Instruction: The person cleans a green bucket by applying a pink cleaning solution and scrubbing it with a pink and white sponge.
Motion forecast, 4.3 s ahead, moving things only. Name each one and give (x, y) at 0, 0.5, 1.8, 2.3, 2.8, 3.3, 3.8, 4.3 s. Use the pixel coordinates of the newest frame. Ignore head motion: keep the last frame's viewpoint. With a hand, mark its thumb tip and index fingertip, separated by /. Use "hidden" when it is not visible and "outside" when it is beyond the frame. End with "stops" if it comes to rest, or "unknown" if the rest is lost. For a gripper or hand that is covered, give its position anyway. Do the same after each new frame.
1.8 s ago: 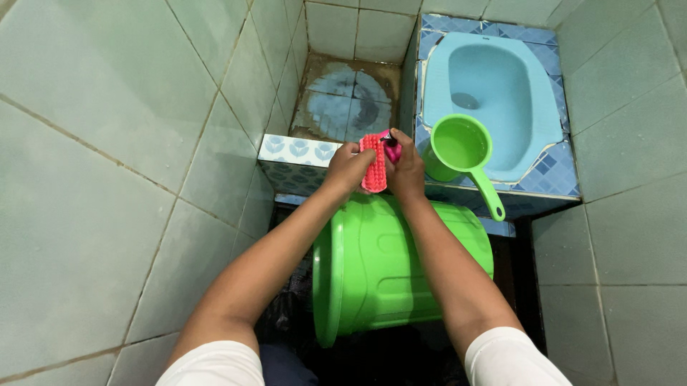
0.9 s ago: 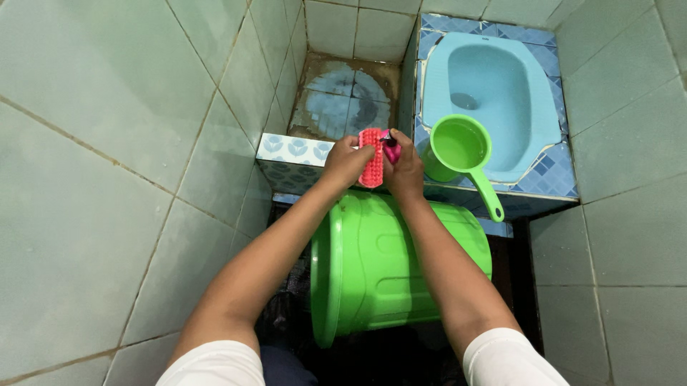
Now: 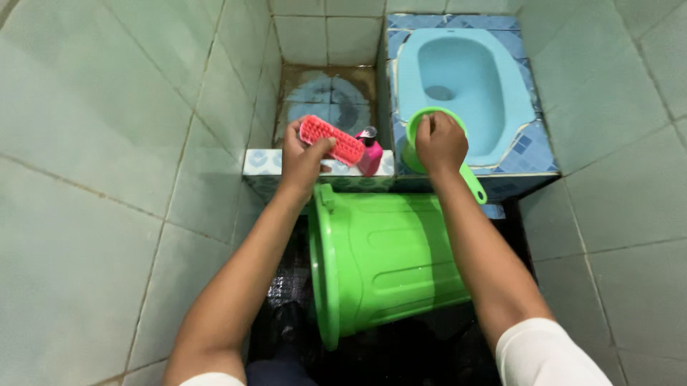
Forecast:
pink scrub brush: (332, 140) (358, 151) (297, 143) (337, 140) (342, 134) (342, 134) (351, 143) (355, 155)
left hand: (329, 140)/(310, 121) (359, 151)/(337, 132) (298, 138)/(295, 136) (343, 138)/(337, 133) (345, 135)/(339, 126) (345, 135)/(341, 129) (351, 141)/(349, 139) (355, 151)/(359, 150)
right hand: (425, 121)/(428, 126) (415, 134)/(412, 146) (382, 134)/(383, 128) (371, 128)/(363, 132) stops

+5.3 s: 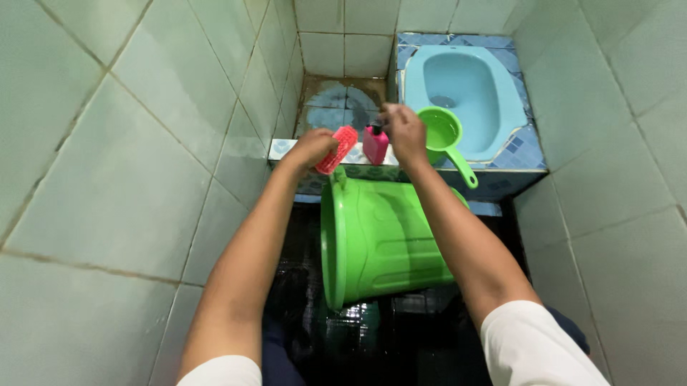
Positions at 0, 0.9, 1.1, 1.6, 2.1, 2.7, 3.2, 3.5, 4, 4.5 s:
pink scrub brush: (336, 150) (432, 244) (434, 253) (429, 259) (403, 266) (401, 262) (424, 256) (442, 252) (408, 252) (384, 264)
large green bucket: (389, 238) (397, 252) (399, 261) (402, 295) (414, 296) (412, 300) (406, 294) stops
left hand: (335, 149)/(339, 148) (358, 254)/(349, 237) (360, 246)/(342, 221) (369, 260)/(356, 231) (369, 243)/(354, 217) (363, 240)/(360, 229) (356, 240)/(354, 229) stops
right hand: (391, 106)/(382, 109) (442, 240)/(425, 238) (444, 250)/(433, 239) (439, 248)/(428, 239) (390, 276)/(402, 250) (381, 263)/(401, 249) (404, 254)/(418, 235) (424, 246)/(436, 234) (390, 250)/(401, 234) (370, 264)/(378, 243)

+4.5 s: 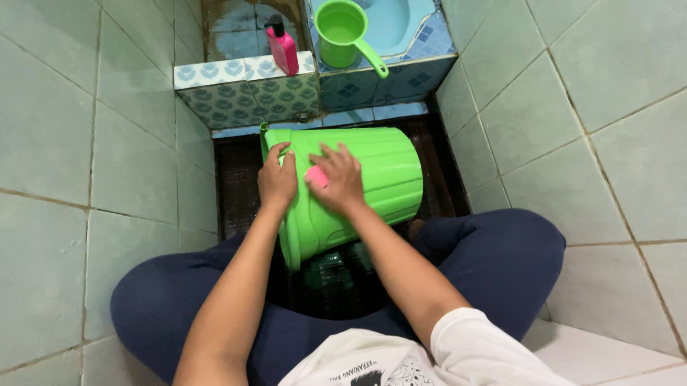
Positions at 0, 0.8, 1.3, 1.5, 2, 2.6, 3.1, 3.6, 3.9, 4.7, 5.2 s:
pink scrub brush: (326, 176) (408, 150) (384, 155) (401, 149) (408, 147) (402, 148) (361, 162) (333, 168) (403, 154) (348, 166) (389, 157)
right hand: (313, 178)/(317, 156) (391, 144)/(407, 132) (365, 152)/(375, 135) (383, 145)/(396, 128) (389, 144)/(399, 132) (386, 142)/(394, 131) (354, 155)/(354, 145) (324, 165)/(324, 149) (396, 147)/(404, 135) (338, 160)/(336, 151) (385, 150)/(380, 148)

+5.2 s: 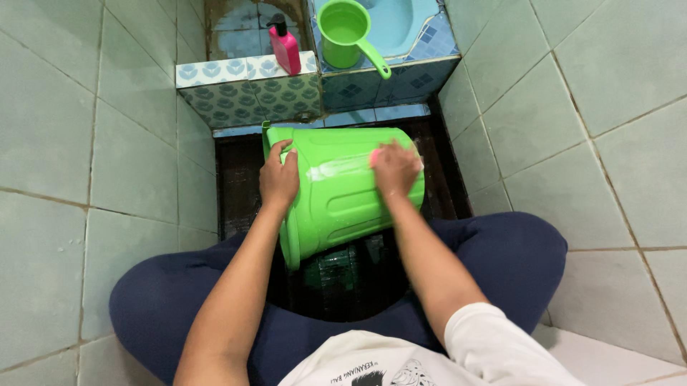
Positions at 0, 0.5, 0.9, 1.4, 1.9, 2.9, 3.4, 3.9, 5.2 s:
pink scrub brush: (390, 158) (415, 151) (342, 169) (351, 162) (324, 165) (322, 161) (320, 160) (321, 160) (413, 153)
left hand: (293, 151)/(289, 142) (294, 153)/(290, 142) (293, 152)/(289, 141) (297, 151)/(291, 140) (321, 162)/(292, 140) (319, 159)/(293, 136) (319, 159)/(293, 135) (318, 158)/(293, 136) (294, 147)/(296, 137)
right hand: (386, 151)/(381, 148) (396, 147)/(411, 131) (324, 172)/(331, 146) (339, 154)/(350, 132) (334, 153)/(340, 142) (423, 168)/(426, 159) (457, 143)/(455, 143) (409, 139)/(409, 149) (412, 152)/(407, 143)

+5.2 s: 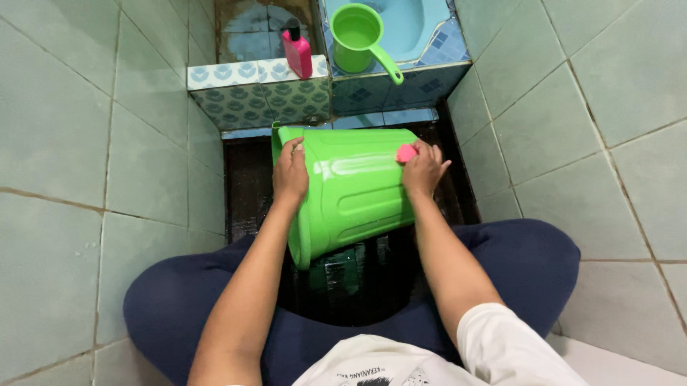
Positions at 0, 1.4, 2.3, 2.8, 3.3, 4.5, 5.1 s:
pink scrub brush: (415, 155) (415, 151) (352, 164) (343, 169) (380, 159) (336, 164) (334, 165)
left hand: (299, 147)/(300, 138) (299, 147)/(300, 139) (296, 145)/(301, 137) (298, 144)/(302, 135) (298, 142)/(302, 134) (301, 148)/(280, 134) (300, 147)/(281, 134)
right hand: (414, 155)/(410, 145) (402, 146)/(407, 135) (345, 160)/(342, 150) (337, 165)/(335, 153) (370, 155)/(371, 143) (327, 157)/(330, 142) (316, 159)/(319, 147)

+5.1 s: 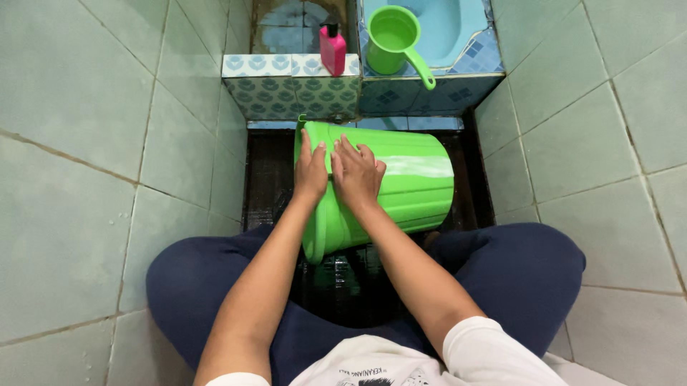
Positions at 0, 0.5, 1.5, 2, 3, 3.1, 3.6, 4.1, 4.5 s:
pink scrub brush: (353, 164) (352, 161) (350, 162) (351, 166) (351, 164) (359, 163) (358, 165) (365, 162) (428, 158)
right hand: (336, 157)/(339, 145) (341, 152)/(342, 144) (346, 152)/(344, 151) (347, 157)/(345, 155) (347, 157)/(345, 151) (354, 152)/(352, 147) (355, 155)/(351, 151) (349, 159)/(349, 152) (421, 147)/(424, 139)

